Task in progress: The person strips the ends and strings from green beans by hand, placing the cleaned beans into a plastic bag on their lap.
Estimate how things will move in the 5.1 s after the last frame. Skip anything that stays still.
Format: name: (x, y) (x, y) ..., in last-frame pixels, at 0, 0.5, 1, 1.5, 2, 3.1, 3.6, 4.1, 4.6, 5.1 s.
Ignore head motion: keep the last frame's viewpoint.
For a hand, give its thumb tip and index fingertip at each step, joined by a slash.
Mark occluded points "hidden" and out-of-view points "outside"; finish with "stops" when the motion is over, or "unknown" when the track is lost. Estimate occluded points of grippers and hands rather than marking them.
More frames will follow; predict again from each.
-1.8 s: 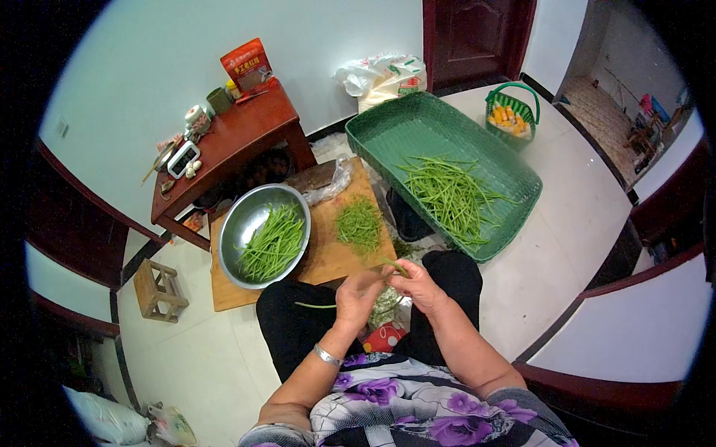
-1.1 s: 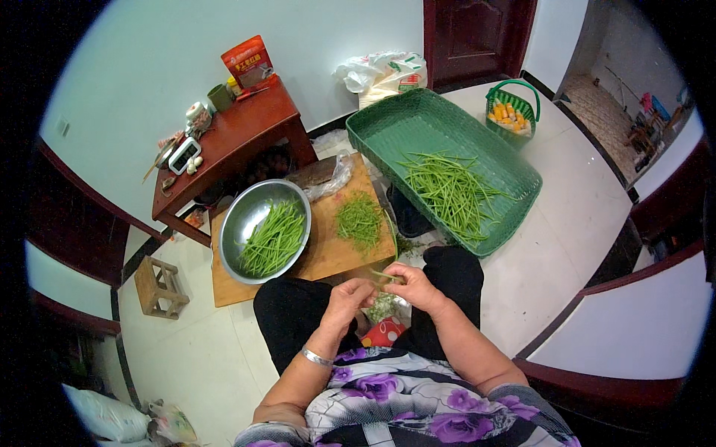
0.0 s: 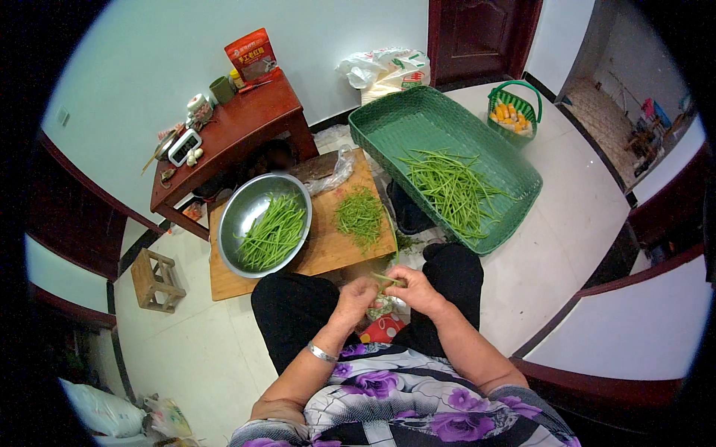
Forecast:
long green bean stalk: (390, 280) (395, 273) (397, 279) (404, 279) (411, 278) (415, 299) stops
left hand: (377, 287)/(379, 288) (380, 282)/(383, 282) (369, 282)/(372, 282) (314, 261)/(318, 262) (264, 249)/(269, 247) (377, 270)/(378, 268) (380, 270)/(382, 270) (377, 272)/(378, 275) (377, 274)/(378, 275) (380, 278)/(383, 278)
right hand: (387, 292)/(386, 284) (393, 283)/(394, 276) (405, 267)/(407, 262) (418, 257)/(420, 254) (419, 253)/(419, 251) (400, 271)/(398, 268) (397, 274)/(396, 269) (395, 278)/(396, 273) (393, 278)/(390, 277) (405, 267)/(402, 264)

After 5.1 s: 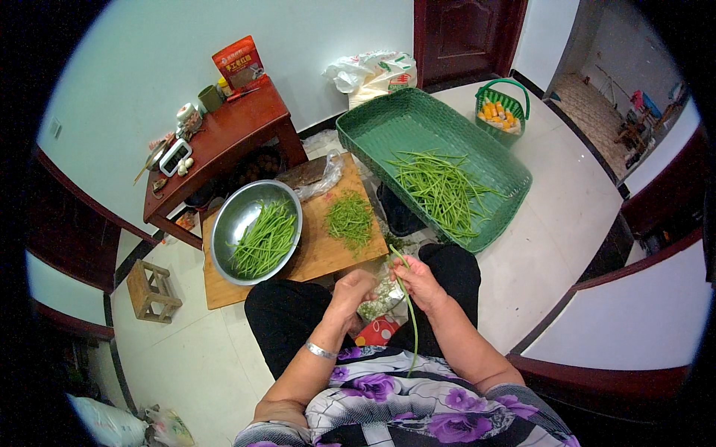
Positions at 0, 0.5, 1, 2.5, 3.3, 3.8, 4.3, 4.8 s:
long green bean stalk: (409, 302) (423, 300) (423, 306) (416, 311) (393, 294) (380, 283) (373, 277) (377, 286)
left hand: (372, 281)/(375, 281) (340, 270)/(338, 275) (365, 279)/(368, 276) (370, 282)/(370, 285) (348, 295)/(355, 280) (341, 299)/(341, 296) (350, 299)/(351, 294) (344, 295)/(343, 288)
right hand: (397, 268)/(393, 265) (399, 265)/(393, 268) (391, 278)/(386, 281) (388, 286)/(380, 285) (406, 255)/(406, 258) (412, 251)/(409, 255) (379, 277)/(369, 274) (363, 291)/(362, 289)

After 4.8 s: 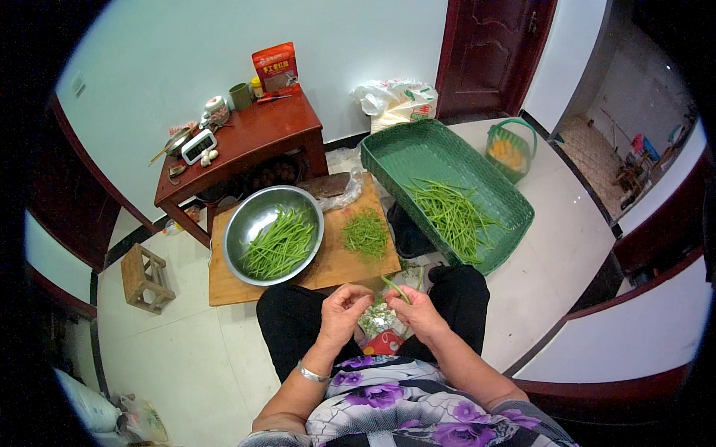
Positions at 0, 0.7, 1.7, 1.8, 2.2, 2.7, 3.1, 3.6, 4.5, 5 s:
long green bean stalk: (403, 294) (402, 300) (421, 293) (421, 293) (421, 295) (396, 298) (400, 286) (397, 291) stops

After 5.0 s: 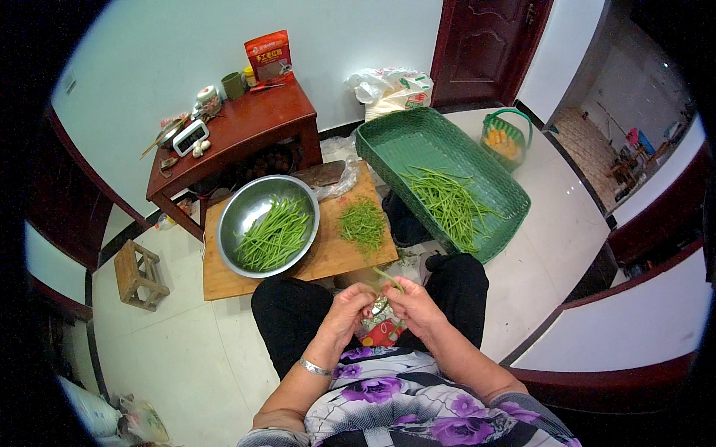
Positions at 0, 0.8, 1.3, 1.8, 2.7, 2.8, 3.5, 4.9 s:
long green bean stalk: (396, 285) (398, 289) (415, 279) (428, 284) (418, 311) (417, 311) (419, 315) (403, 312)
left hand: (372, 295)/(373, 294) (352, 291)/(356, 289) (294, 274)/(297, 271) (261, 267)/(263, 264) (371, 283)/(370, 280) (372, 282)/(372, 279) (370, 281)/(373, 280) (377, 289)/(379, 288)
right hand: (388, 290)/(384, 287) (416, 268)/(411, 270) (451, 255)/(444, 256) (451, 252)/(445, 251) (407, 273)/(400, 277) (405, 274)/(398, 278) (394, 287)/(392, 291) (397, 283)/(392, 282)

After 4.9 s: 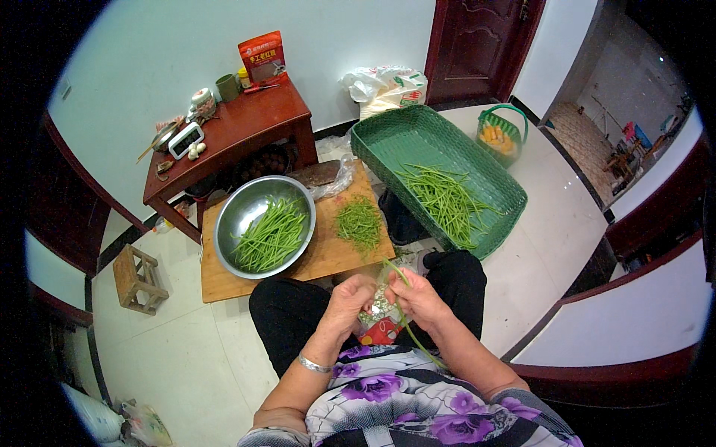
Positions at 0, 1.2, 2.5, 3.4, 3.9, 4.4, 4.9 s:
long green bean stalk: (401, 310) (419, 258) hidden hidden hidden hidden hidden
left hand: (374, 287)/(376, 287) (316, 281)/(318, 282) (365, 292)/(364, 293) unknown
right hand: (394, 281)/(389, 279) (460, 243)/(457, 248) (486, 209)/(484, 210) (403, 276)/(400, 279) stops

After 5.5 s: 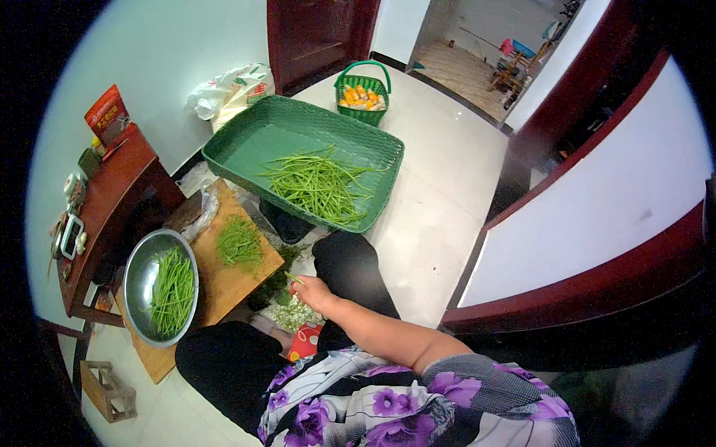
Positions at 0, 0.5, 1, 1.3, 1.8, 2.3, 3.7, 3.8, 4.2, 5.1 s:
long green bean stalk: (295, 279) (295, 282) (289, 288) (287, 301) (276, 305) (281, 306) (311, 321) (314, 321) stops
left hand: (317, 366)/(290, 322) (306, 400)/(267, 346) (194, 331)/(189, 316) (255, 301)/(255, 295) (258, 307)/(259, 304) (263, 311)/(265, 308) (259, 309)/(263, 309) (260, 307)/(264, 307) (264, 310)/(269, 309) (267, 317)/(268, 317)
right hand: (294, 284)/(293, 290) (291, 286)/(294, 290) (288, 286)/(281, 292) (286, 299)/(278, 302) (275, 300)/(272, 303) (277, 305)/(277, 306) (280, 293)/(279, 297) (279, 295)/(278, 299) (279, 301)/(279, 304) (281, 308)/(279, 305)

